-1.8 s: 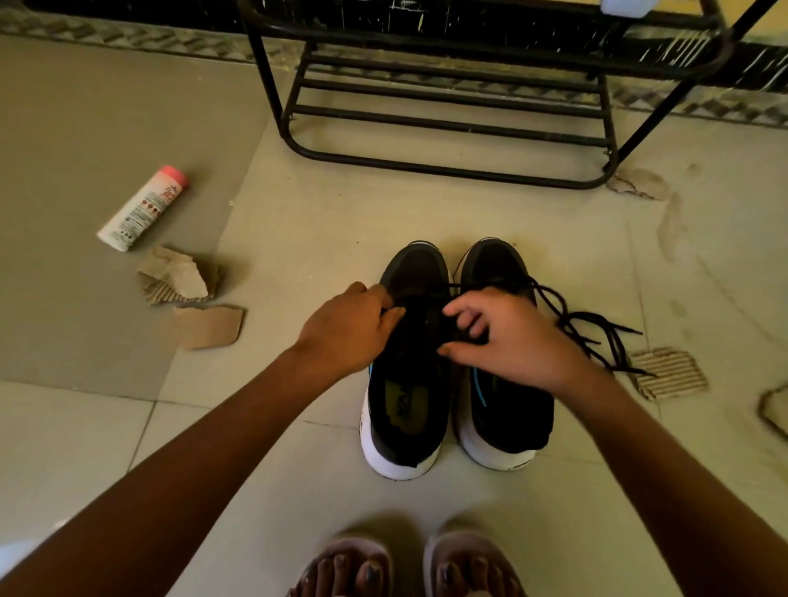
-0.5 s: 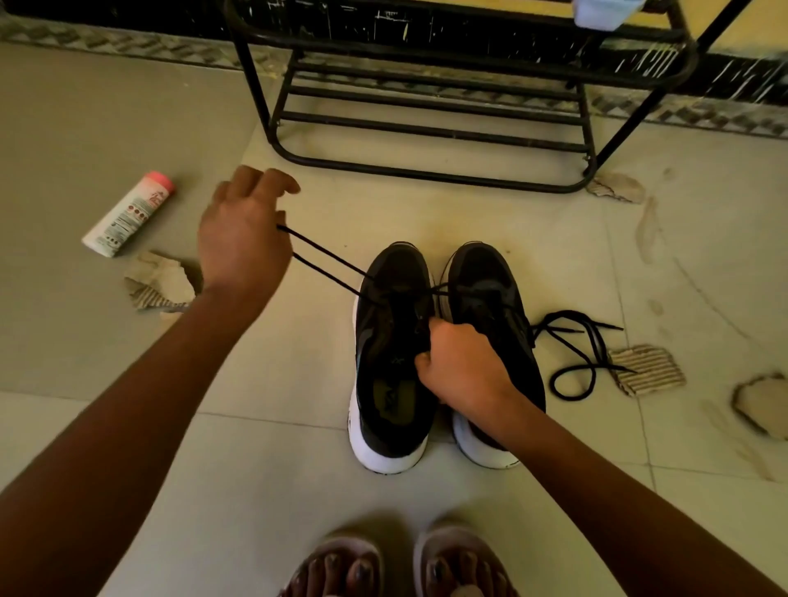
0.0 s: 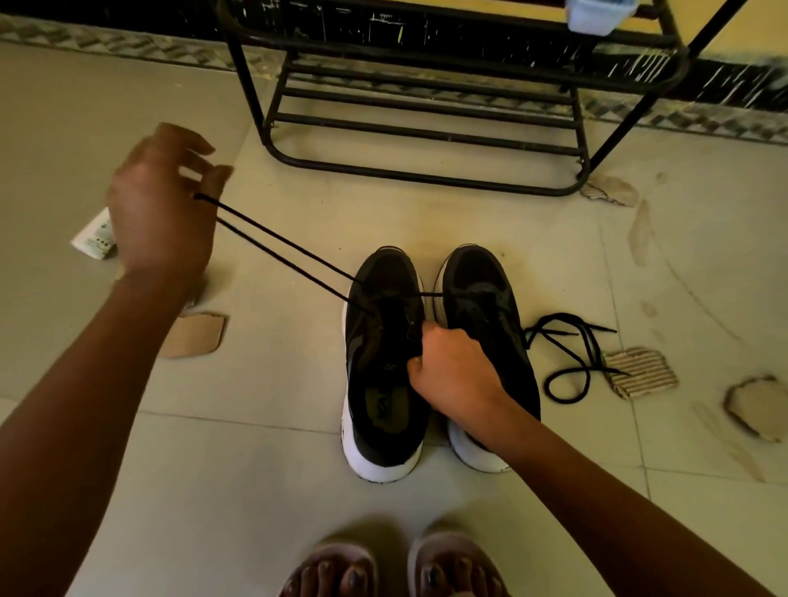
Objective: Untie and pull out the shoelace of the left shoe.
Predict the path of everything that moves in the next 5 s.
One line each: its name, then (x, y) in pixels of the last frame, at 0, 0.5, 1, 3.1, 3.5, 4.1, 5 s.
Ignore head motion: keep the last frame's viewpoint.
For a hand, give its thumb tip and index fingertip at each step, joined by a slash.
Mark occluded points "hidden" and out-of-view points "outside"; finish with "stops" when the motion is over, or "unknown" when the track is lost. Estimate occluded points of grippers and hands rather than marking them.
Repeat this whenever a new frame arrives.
black shoelace: (277, 249) (300, 249) (286, 292) hidden hidden hidden (460, 234)
left hand: (219, 163)/(208, 143) (305, 268)/(296, 227) (371, 354)/(361, 302) unknown
right hand: (410, 348)/(415, 342) (397, 353)/(419, 365) (414, 301)/(409, 292) unknown

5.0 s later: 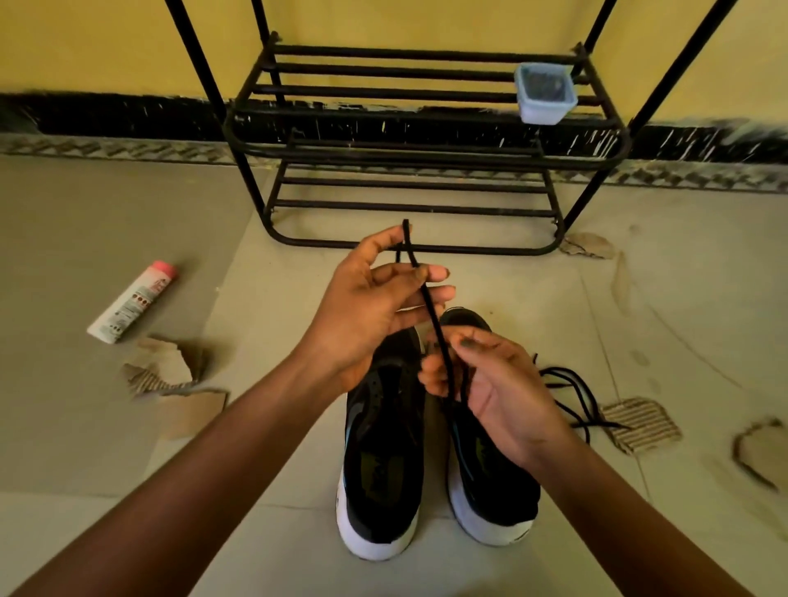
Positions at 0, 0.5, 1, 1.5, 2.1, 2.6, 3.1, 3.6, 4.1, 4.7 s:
black shoelace: (433, 314) (370, 314) (364, 327) (363, 323) (374, 340) (409, 350) (431, 340) (461, 321) (595, 352) (592, 410)
black shoelace: (573, 400) (573, 400) (573, 400) (573, 400) (573, 400) (573, 400) (573, 400) (573, 400) (573, 400) (559, 417)
left hand: (426, 266)/(415, 222) (311, 264)/(314, 250) (264, 313)/(274, 313) (256, 292)/(238, 269) (282, 323)/(240, 256) (255, 373)/(292, 323) (314, 306)/(321, 302) (435, 310)/(448, 292) (427, 404)/(434, 381) (429, 429)/(417, 372)
right hand: (444, 332)/(426, 338) (495, 366)/(486, 361) (505, 369)/(494, 362) (516, 366)/(504, 363) (537, 366)/(527, 365) (578, 351)/(571, 349) (593, 344)/(577, 335) (463, 358)/(457, 354) (591, 338)/(587, 332) (590, 455)/(588, 419)

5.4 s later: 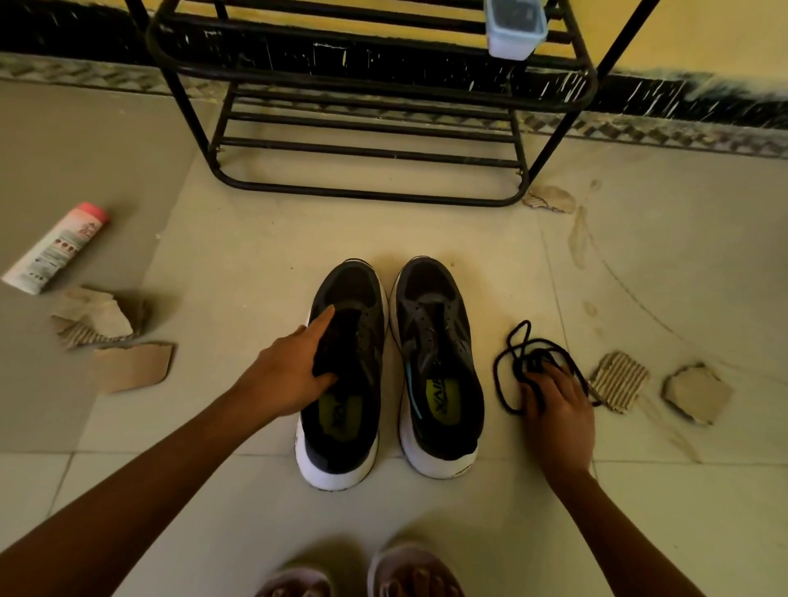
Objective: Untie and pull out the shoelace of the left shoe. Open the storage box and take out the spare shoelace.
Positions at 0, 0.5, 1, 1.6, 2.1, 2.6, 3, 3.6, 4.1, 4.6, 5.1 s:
black sneaker with white sole: (343, 374) (347, 364) (345, 355) (319, 363) stops
black sneaker with white sole: (435, 367) (432, 365) (429, 360) (416, 358) stops
black shoelace: (520, 372) (553, 393) stops
small white plastic box: (515, 34) (515, 34) (515, 34) (515, 34) (513, 32) (500, 21) (439, 51) (326, 258) (315, 259) (323, 270) (322, 269)
translucent blue lid: (516, 15) (516, 15) (516, 15) (516, 15) (517, 12) (505, 4) (436, 28) (309, 240) (289, 238) (299, 250) (293, 245)
left hand: (341, 373)/(332, 295) (350, 363)/(333, 291) (359, 357)/(335, 286) (453, 115)/(453, 83) (497, 33)/(496, 5) (479, 47)/outside (435, 103)/(434, 0) (315, 285)/(306, 236) (313, 280)/(315, 256) (305, 320)/(307, 276) (295, 316)/(315, 272)
right hand: (528, 385)/(529, 377) (446, 365)/(459, 337) (444, 359)/(458, 319) (508, 140)/(521, 101) (542, 23)/(536, 45) (526, 43)/(520, 46) (455, 71)/(457, 74) (344, 240)/(308, 252) (324, 255)/(313, 246) (338, 254)/(316, 258) (340, 262)/(312, 262)

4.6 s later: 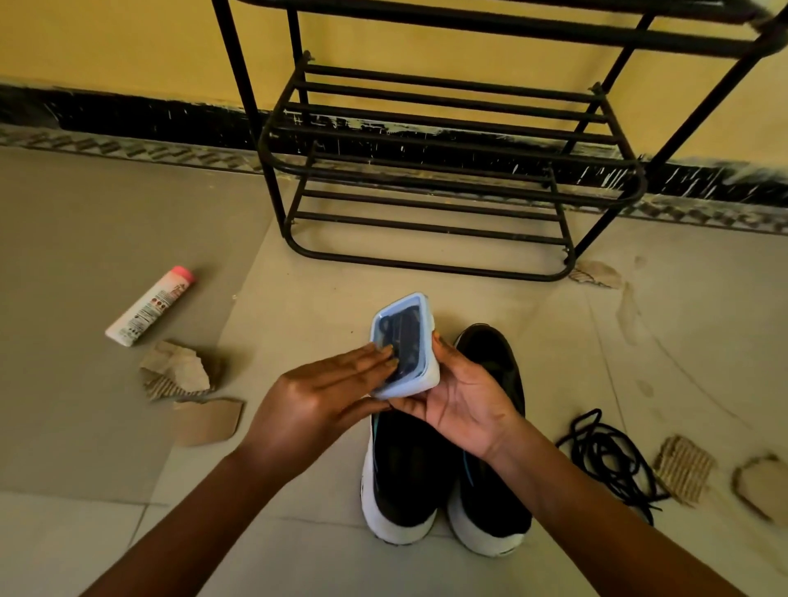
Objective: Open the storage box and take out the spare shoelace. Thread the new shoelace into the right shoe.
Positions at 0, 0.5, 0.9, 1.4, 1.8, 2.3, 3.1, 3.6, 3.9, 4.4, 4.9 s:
small white plastic box: (406, 351) (411, 352) (396, 386) (337, 394) (314, 422) (303, 430) stops
translucent blue lid: (401, 341) (407, 341) (323, 286) (257, 395) (248, 421) stops
black shoelace: hidden hidden (396, 382) (334, 389) (311, 414) (303, 419) (307, 425) (286, 390) (293, 347) (289, 238) (286, 221)
left hand: (388, 397)/(390, 355) (384, 396)/(401, 354) (270, 281)/(287, 269) (221, 356)/(237, 347) (227, 386)/(235, 367) (294, 413)/(288, 401) (294, 414)/(288, 408) (282, 369)/(282, 373) (270, 315)/(269, 309) (220, 220)/(214, 212) (241, 134)/(242, 141)
right hand: (427, 341)/(390, 333) (429, 348)/(389, 338) (417, 382)/(372, 364) (343, 380)/(340, 364) (319, 427)/(321, 368) (308, 428)/(338, 367) (331, 438)/(326, 436) (277, 391)/(284, 344) (306, 355)/(300, 350) (399, 321)/(385, 323) (336, 418)/(329, 419)

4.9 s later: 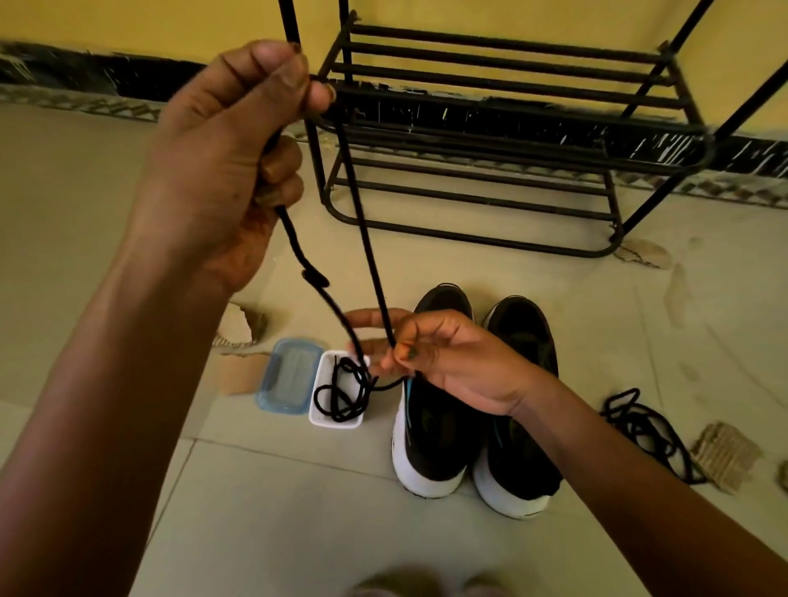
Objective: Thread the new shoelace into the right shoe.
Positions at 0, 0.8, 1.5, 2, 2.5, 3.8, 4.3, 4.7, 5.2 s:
black shoelace: (345, 154) (383, 244) (373, 270) (371, 250) (401, 295) (386, 294) (390, 292) (381, 280) (494, 242)
left hand: (307, 63)/(308, 69) (278, 207)/(244, 173) (249, 219)/(221, 239) unknown
right hand: (380, 355)/(374, 355) (535, 274)/(523, 285) (545, 295)/(534, 304) (569, 302)/(559, 303) (598, 303)/(595, 306) (598, 342)/(597, 337) (617, 343)/(610, 339) (597, 340)/(599, 348) (647, 320)/(641, 329)

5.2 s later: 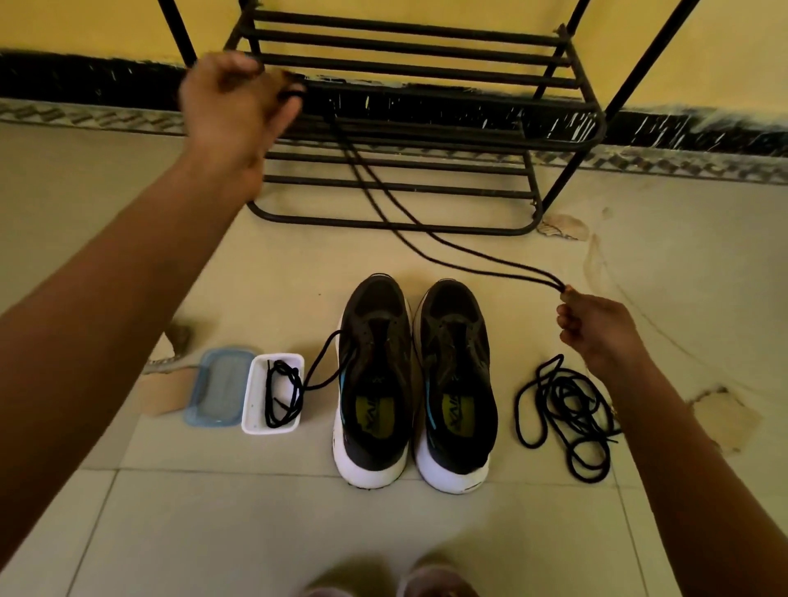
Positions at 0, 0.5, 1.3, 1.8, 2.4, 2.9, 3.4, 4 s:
black shoelace: (406, 228) (471, 257) (461, 262) stops
left hand: (273, 82)/(262, 61) (468, 296)/(475, 297) (431, 319)/(438, 310) (436, 322)/(444, 314) (442, 319)/(449, 315) (440, 324)/(445, 318) (445, 322)/(446, 315) (448, 336)/(449, 321)
right hand: (560, 289)/(556, 298) (473, 296)/(472, 302) (494, 314)/(493, 316) (482, 327)/(493, 318) (489, 321)/(503, 311) (473, 324)/(490, 314) (474, 326)/(473, 317) (459, 388)/(472, 315)

